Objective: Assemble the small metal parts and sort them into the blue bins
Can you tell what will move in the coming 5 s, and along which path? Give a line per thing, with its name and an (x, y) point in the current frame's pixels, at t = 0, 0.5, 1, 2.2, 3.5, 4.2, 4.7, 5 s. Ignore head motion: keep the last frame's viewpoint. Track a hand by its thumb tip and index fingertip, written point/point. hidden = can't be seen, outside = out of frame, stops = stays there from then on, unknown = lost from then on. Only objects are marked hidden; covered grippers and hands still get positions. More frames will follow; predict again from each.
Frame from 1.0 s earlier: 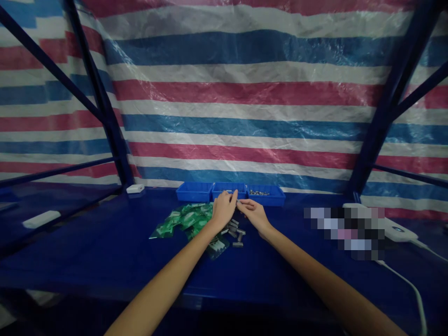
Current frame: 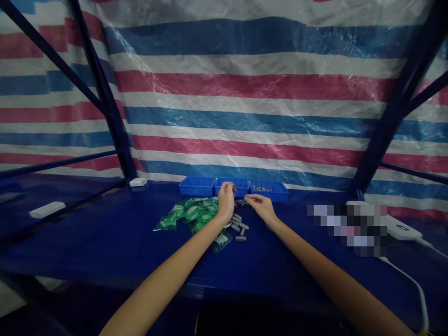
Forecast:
left hand: (231, 185)/(235, 187) (245, 192)/(248, 198) (230, 185)/(234, 188) (236, 191)/(241, 194) (240, 194)/(244, 197) (243, 191)/(242, 200) (246, 190)/(248, 201) (246, 191)/(248, 201)
right hand: (245, 198)/(245, 197) (248, 192)/(247, 187) (245, 249)/(233, 214) (242, 215)/(237, 209) (242, 215)/(239, 209) (249, 197)/(246, 190) (249, 192)/(249, 184) (250, 192)/(249, 182)

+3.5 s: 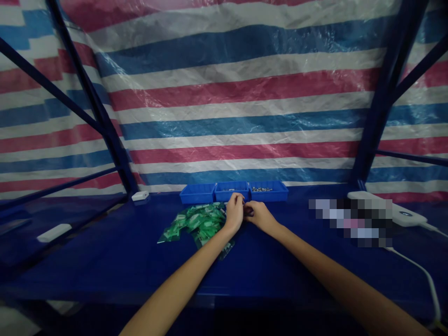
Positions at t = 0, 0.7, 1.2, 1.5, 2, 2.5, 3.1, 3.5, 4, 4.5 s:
left hand: (240, 197)/(244, 200) (242, 194)/(242, 203) (245, 193)/(248, 203) (245, 194)/(248, 204) (243, 191)/(243, 199) (254, 219)/(254, 214) (255, 218)/(258, 215) (263, 223)/(268, 217) (263, 224)/(268, 219) (245, 202)/(246, 196)
right hand: (244, 218)/(241, 212) (249, 199)/(245, 193) (247, 195)/(247, 186) (248, 194)/(247, 185) (247, 200)/(244, 192) (256, 190)/(252, 186) (255, 189)/(252, 191) (250, 199)/(249, 194) (243, 194)/(242, 182) (250, 197)/(245, 199)

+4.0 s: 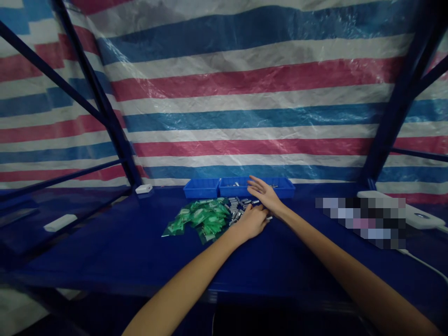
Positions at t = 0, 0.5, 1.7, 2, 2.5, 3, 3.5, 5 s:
small silver metal part: hidden (252, 193) (260, 190) (256, 192) (258, 191) hidden hidden hidden
small silver metal part: hidden hidden hidden hidden hidden hidden (251, 196) (240, 186)
left hand: (269, 221)/(273, 215) (250, 197)/(251, 192) (263, 212)/(263, 206) (259, 210)/(260, 207) (272, 222)/(265, 210) (277, 225)/(274, 225) (256, 198)/(255, 197) (237, 181)/(242, 183)
right hand: (249, 190)/(248, 177) (255, 193)/(250, 195) (260, 188)/(259, 189) (257, 192)/(255, 192) (257, 192)/(255, 191) (255, 189)/(255, 177) (255, 193)/(253, 195) (255, 194)/(254, 195)

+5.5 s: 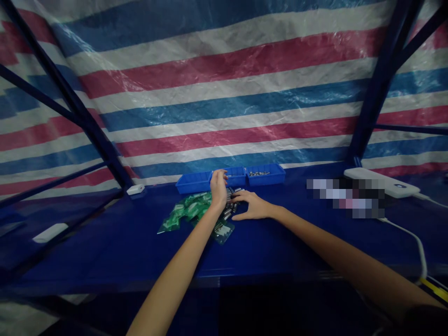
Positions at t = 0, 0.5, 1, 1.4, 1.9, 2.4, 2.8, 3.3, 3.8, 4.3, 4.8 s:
small silver metal part: hidden hidden hidden hidden hidden (247, 194) (248, 193) (244, 189) (242, 185) (242, 182) (250, 177)
left hand: (222, 172)/(227, 173) (228, 175)/(233, 176) (229, 177)/(232, 178) (229, 177)/(233, 178) (241, 183)/(243, 182) (241, 195)/(242, 191) (242, 192)/(242, 192) (242, 184)/(242, 189) (241, 181)/(240, 186) (237, 178)/(240, 185) (247, 191)/(247, 191)
right hand: (235, 220)/(229, 204) (231, 215)/(231, 209) (236, 203)/(234, 202) (237, 203)/(239, 192) (241, 201)/(243, 194) (247, 197)/(243, 193) (247, 197)/(246, 190) (243, 191)/(241, 187) (242, 189)/(236, 189) (244, 183)/(240, 182) (250, 178)/(247, 179)

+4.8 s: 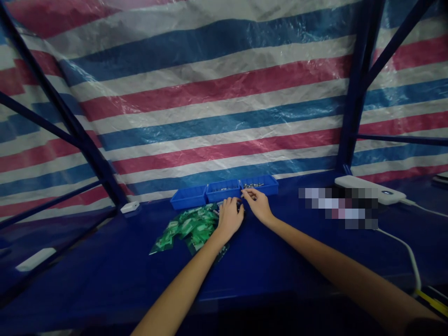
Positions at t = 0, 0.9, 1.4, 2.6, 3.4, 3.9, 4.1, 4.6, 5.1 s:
left hand: (241, 205)/(242, 204) (260, 222)/(263, 220) (240, 200)/(243, 200) (234, 197)/(235, 196) (239, 212)/(242, 207) (241, 213)/(237, 207) (242, 214)/(237, 209) (248, 213)/(243, 215) (233, 193)/(234, 195)
right hand: (244, 192)/(241, 192) (239, 191)/(238, 190) (242, 194)/(236, 196) (236, 197)/(233, 198) (243, 195)/(240, 194) (241, 194)/(240, 194) (243, 194)/(240, 195) (236, 193)/(235, 188) (236, 196)/(232, 199)

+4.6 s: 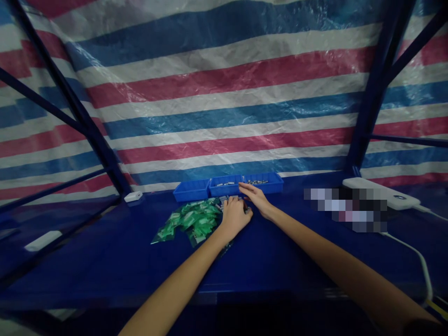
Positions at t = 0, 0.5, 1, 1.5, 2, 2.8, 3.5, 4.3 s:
left hand: (250, 209)/(246, 211) (236, 188)/(237, 190) (234, 190)/(236, 193) (242, 192)/(242, 199) (244, 212)/(243, 203) (250, 213)/(252, 209) (246, 210)/(245, 207) (239, 189)/(238, 193)
right hand: (240, 188)/(238, 183) (240, 191)/(235, 194) (241, 191)/(238, 192) (243, 189)/(241, 191) (246, 186)/(248, 191) (246, 189)/(244, 191) (242, 190)/(238, 187) (242, 190)/(240, 190)

